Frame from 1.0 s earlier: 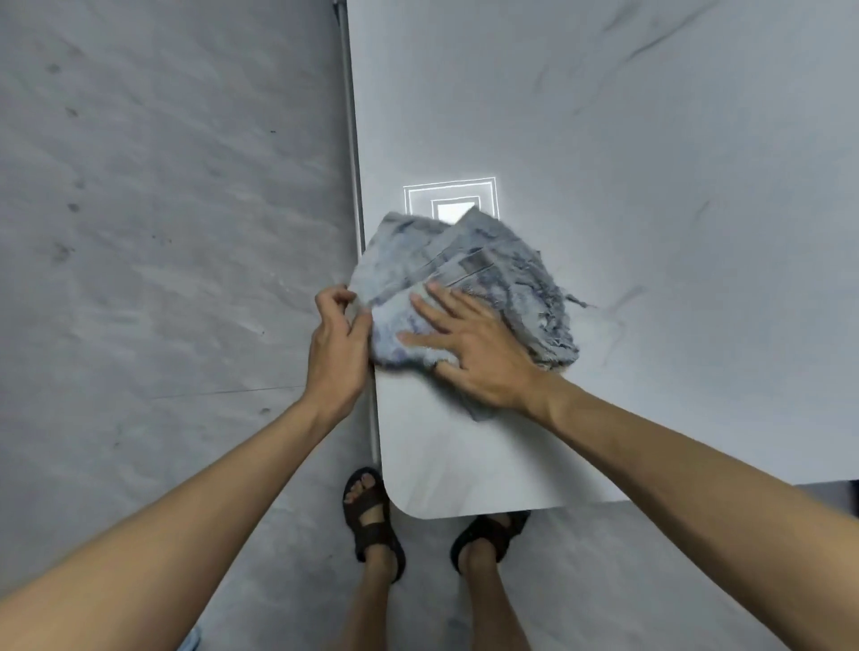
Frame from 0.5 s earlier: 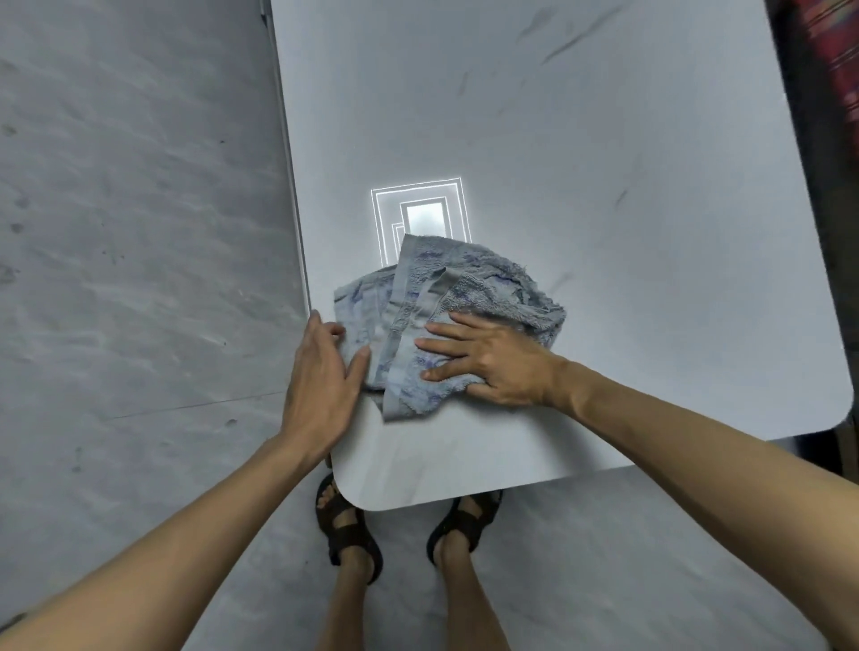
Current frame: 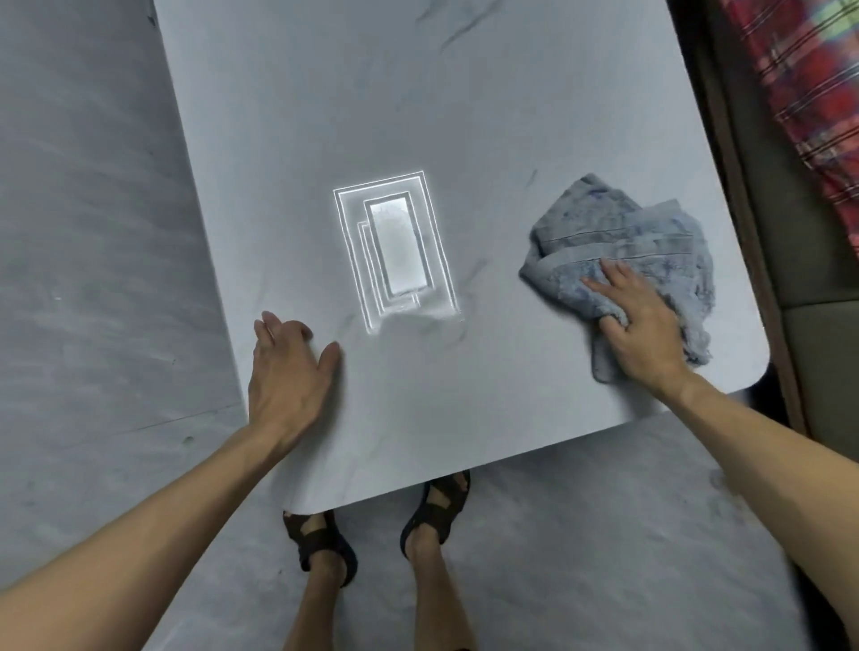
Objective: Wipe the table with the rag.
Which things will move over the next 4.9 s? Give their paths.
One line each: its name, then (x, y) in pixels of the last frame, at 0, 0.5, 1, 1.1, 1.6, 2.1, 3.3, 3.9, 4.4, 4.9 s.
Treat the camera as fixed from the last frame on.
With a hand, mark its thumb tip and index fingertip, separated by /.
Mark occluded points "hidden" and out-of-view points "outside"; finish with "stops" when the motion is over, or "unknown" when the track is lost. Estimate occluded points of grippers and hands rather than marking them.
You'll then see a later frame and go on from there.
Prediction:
blue-grey rag: (624, 268) (635, 268) (431, 279) (325, 331) (408, 410) (692, 323) (365, 311) (588, 289) (367, 436) (574, 379)
left hand: (331, 344)/(305, 339) (333, 345)/(309, 342) (217, 340)/(208, 329) (191, 358)/(174, 351) (302, 404)/(277, 369) (409, 370)/(385, 364) (261, 383)/(245, 361) (264, 396)/(256, 375) (254, 428)/(246, 401) (264, 445)/(259, 415)
right hand: (604, 315)/(586, 276) (602, 278)/(620, 255) (380, 298)/(410, 260) (267, 397)/(279, 346) (422, 480)/(408, 447) (649, 340)/(669, 341) (334, 383)/(332, 331) (531, 314)/(572, 298) (374, 513)/(350, 469) (531, 406)/(560, 393)

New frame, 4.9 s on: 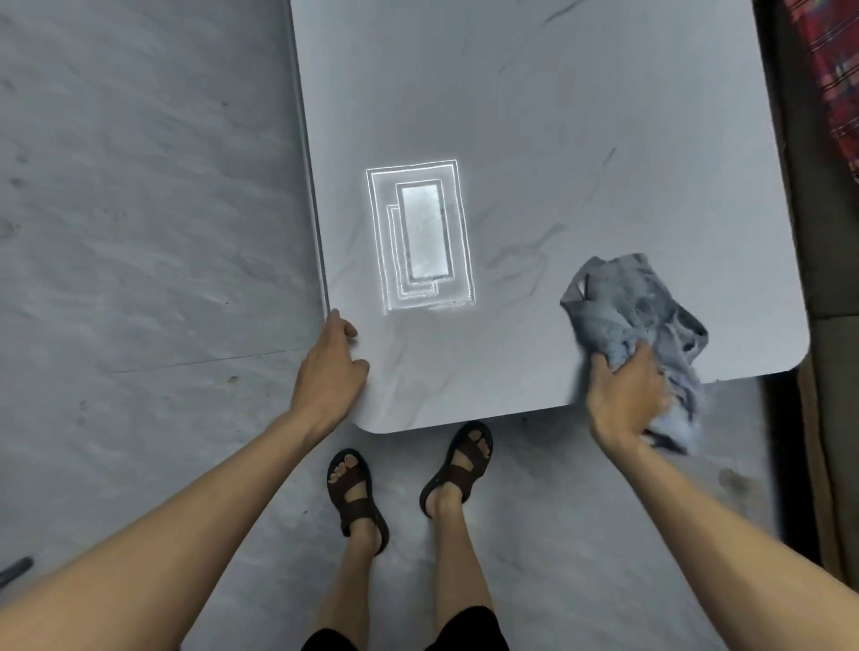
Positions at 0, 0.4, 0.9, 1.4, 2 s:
blue-grey rag: (635, 338) (361, 371) (105, 521) outside outside
left hand: (353, 363)/(351, 336) (295, 453)/(282, 412) (99, 612)/(62, 607) outside outside
right hand: (591, 359)/(618, 352) (311, 395)/(332, 379) (106, 504)/(131, 484) outside outside

